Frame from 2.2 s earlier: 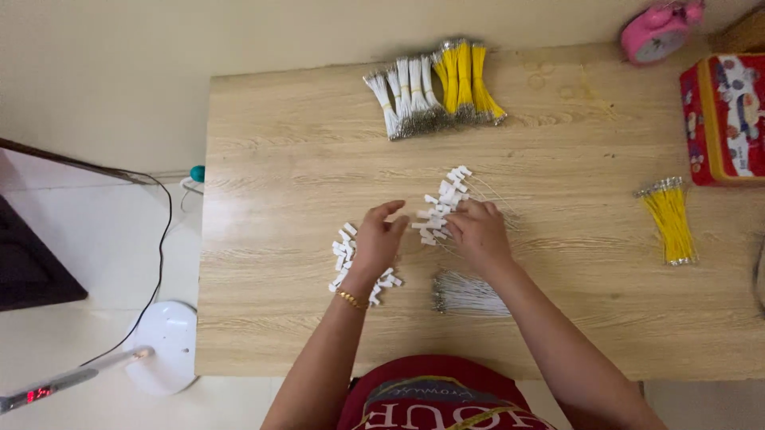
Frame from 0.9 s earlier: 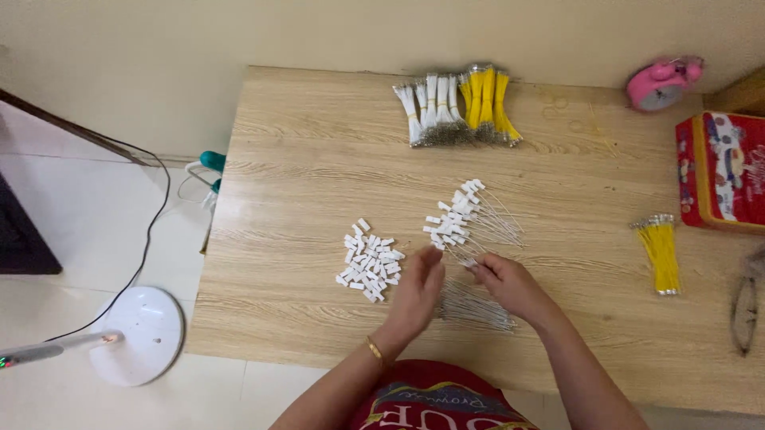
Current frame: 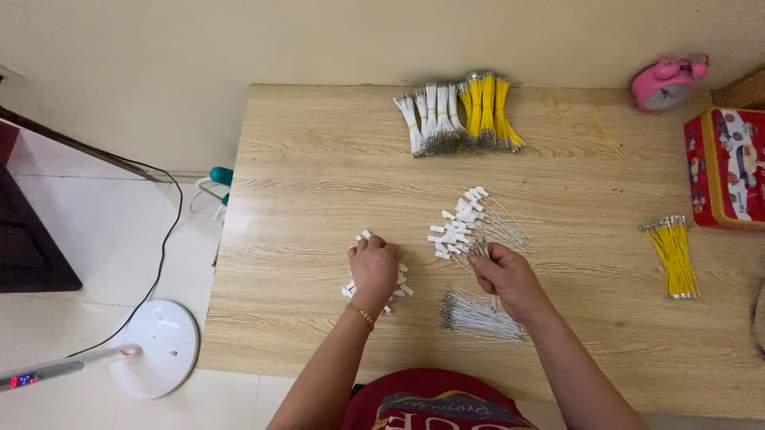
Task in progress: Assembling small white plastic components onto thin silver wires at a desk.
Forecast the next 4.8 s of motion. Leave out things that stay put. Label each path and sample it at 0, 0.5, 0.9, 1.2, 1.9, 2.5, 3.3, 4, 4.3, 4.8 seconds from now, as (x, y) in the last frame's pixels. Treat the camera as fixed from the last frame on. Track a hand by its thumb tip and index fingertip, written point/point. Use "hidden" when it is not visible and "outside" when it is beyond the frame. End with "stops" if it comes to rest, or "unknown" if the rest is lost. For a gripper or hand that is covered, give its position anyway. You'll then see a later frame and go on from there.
small bunch of thin wires: (484, 254) (491, 251) (483, 257) (483, 260) (485, 262) (470, 257) (479, 241) (492, 232) (491, 235) (492, 242)
white plastic connector: hidden hidden (460, 247) (456, 251) (448, 255) (448, 249) (441, 258) hidden hidden hidden
white plastic connector: hidden hidden hidden hidden hidden hidden hidden (433, 242) (448, 239) (455, 239)
left hand: (396, 255)/(393, 254) (397, 254)/(395, 252) (453, 261)/(452, 247) (451, 254)/(453, 252) (451, 261)/(446, 234) (445, 254)/(440, 242) (371, 234)/(362, 233) (424, 239)/(431, 232) (444, 239)/(448, 230) (452, 238)/(455, 237)
right hand: (473, 259)/(476, 262) (471, 259)/(476, 258) (461, 267)/(466, 265) (460, 266)/(465, 268) (472, 270)/(475, 269) (460, 263)/(463, 269) (477, 253)/(472, 243) (488, 239)/(485, 234) (488, 238)/(481, 231) (476, 249)/(473, 241)

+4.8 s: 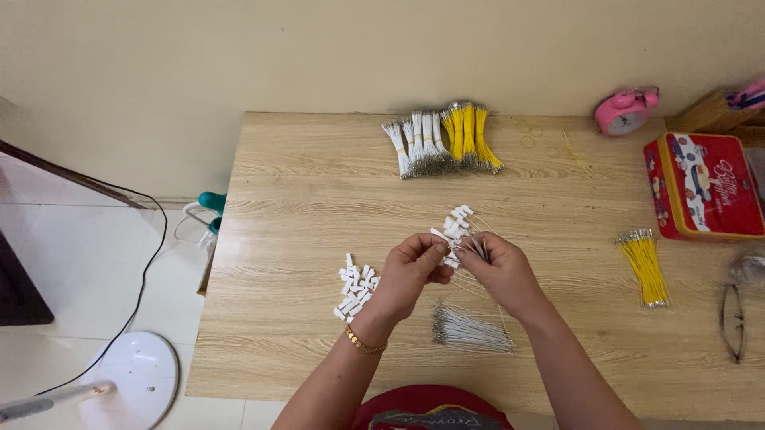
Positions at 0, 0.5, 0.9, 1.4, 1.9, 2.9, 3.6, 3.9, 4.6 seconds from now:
small bunch of thin wires: (478, 248) (482, 249) (484, 249) (472, 257) (469, 254) (500, 240) (514, 304) (522, 304) (504, 275)
white plastic connector: (445, 247) (438, 244) (437, 239) (432, 243) (432, 244) (456, 237) hidden hidden hidden
left hand: (442, 246)/(444, 246) (430, 240)/(433, 233) (430, 245)/(435, 228) (426, 244)/(426, 231) (432, 248)/(425, 237) (460, 240)/(450, 232) (418, 247)/(407, 230) (354, 271)/(354, 262) (398, 280)/(397, 274)
right hand: (464, 256)/(461, 249) (464, 255)/(462, 245) (467, 254)/(465, 246) (457, 261)/(457, 258) (459, 260)/(457, 254) (502, 250)/(494, 248) (512, 315)/(504, 313) (526, 315)/(517, 311) (501, 282)/(493, 281)

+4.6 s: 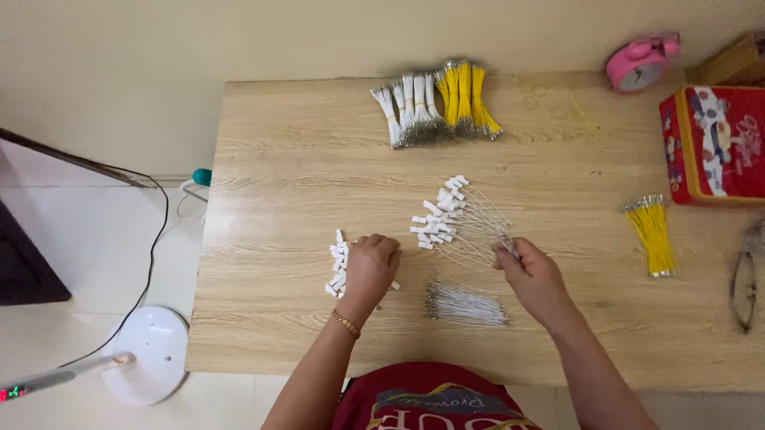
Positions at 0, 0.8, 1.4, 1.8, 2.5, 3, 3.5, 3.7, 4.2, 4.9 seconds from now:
small bunch of thin wires: (508, 247) (504, 252) (496, 247) (486, 243) (467, 248) (476, 247) (495, 244) (505, 236) (500, 245) (502, 250)
white plastic connector: hidden (458, 241) (456, 242) (454, 241) (415, 250) (415, 250) hidden hidden hidden hidden
left hand: (399, 253)/(398, 247) (442, 237)/(451, 228) (439, 238)/(447, 230) (437, 239)/(445, 235) (375, 271)/(371, 261) (395, 280)/(393, 269) (456, 251)/(463, 243) (459, 248)/(465, 244) (455, 246)/(452, 233) (446, 246)/(449, 237)
right hand: (504, 255)/(495, 253) (484, 255)/(489, 256) (482, 250)/(481, 251) (475, 251)/(475, 249) (465, 252)/(463, 256) (470, 253)/(467, 249) (476, 254)/(472, 248) (485, 243)/(480, 238) (480, 253)/(477, 244) (483, 256)/(484, 248)

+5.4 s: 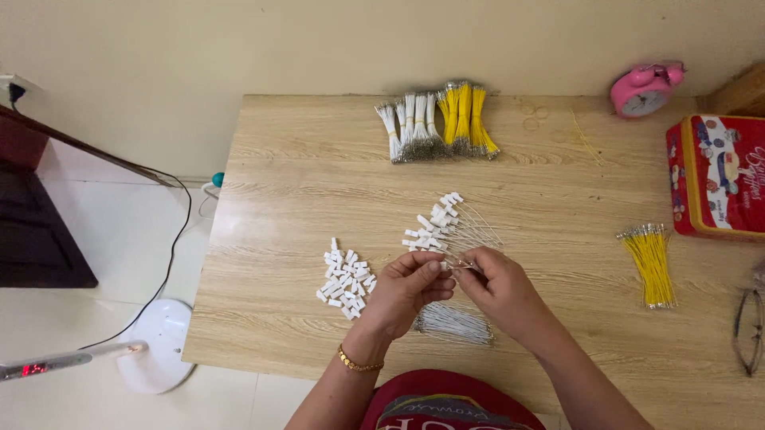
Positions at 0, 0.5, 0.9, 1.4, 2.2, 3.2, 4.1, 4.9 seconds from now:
small bunch of thin wires: (473, 270) (449, 298) (454, 270) (466, 264) (478, 264) (466, 265) (462, 256) (469, 264)
white plastic connector: (443, 265) (429, 297) (425, 274) (425, 274) hidden hidden hidden hidden
white plastic connector: hidden (362, 308) (384, 295) (415, 277) (431, 262) (435, 258) (426, 276) hidden
left hand: (435, 264)/(438, 257) (429, 296)/(429, 292) (382, 311)/(369, 309) (418, 284)/(416, 276) (422, 250)/(426, 243) (424, 259)/(428, 246) (374, 298)/(376, 286) (417, 266)/(417, 253)
right hand: (458, 275)/(458, 268) (448, 305)/(454, 305) (460, 274)/(453, 277) (453, 271)/(450, 269) (462, 271)/(461, 265) (455, 268)/(454, 264) (462, 262)/(458, 250) (446, 269)/(443, 265)

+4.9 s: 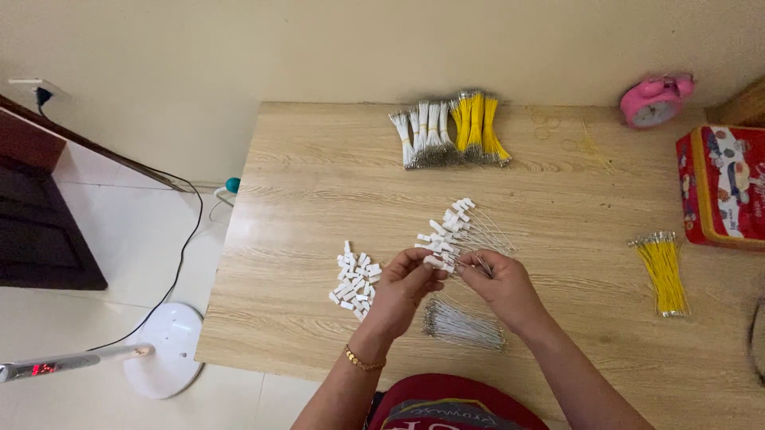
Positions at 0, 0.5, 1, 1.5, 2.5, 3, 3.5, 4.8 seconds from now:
small bunch of thin wires: (482, 265) (492, 264) (487, 265) (487, 266) (470, 270) (466, 273) (477, 257) (477, 267)
white plastic connector: (433, 262) (457, 259) (452, 262) (443, 253) (443, 264) (438, 276) (438, 276) hidden
white plastic connector: hidden (389, 276) (389, 276) (389, 276) (389, 276) (407, 267) (424, 258) (450, 262)
left hand: (430, 267)/(430, 255) (447, 259)/(452, 255) (440, 254)/(441, 239) (430, 254)/(435, 237) (435, 264)/(439, 250) (398, 289)/(391, 271) (420, 264)/(426, 253) (438, 260)/(444, 256)
right hand: (459, 270)/(456, 266) (473, 264)/(467, 255) (468, 270)/(465, 262) (469, 267)/(471, 268) (458, 271)/(457, 272) (463, 280)/(459, 282) (465, 258)/(465, 258) (470, 270)/(461, 265)

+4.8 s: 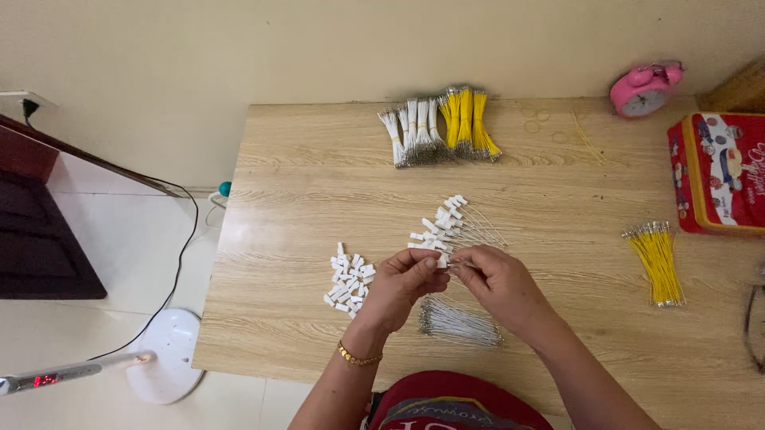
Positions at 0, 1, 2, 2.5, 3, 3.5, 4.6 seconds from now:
white plastic connector: (442, 262) (433, 291) hidden hidden hidden hidden hidden
left hand: (430, 260)/(436, 256) (371, 287)/(370, 277) (443, 262)/(448, 259) (436, 264)/(437, 250) (437, 263)/(442, 243) (434, 263)/(436, 254) (428, 256)/(428, 254)

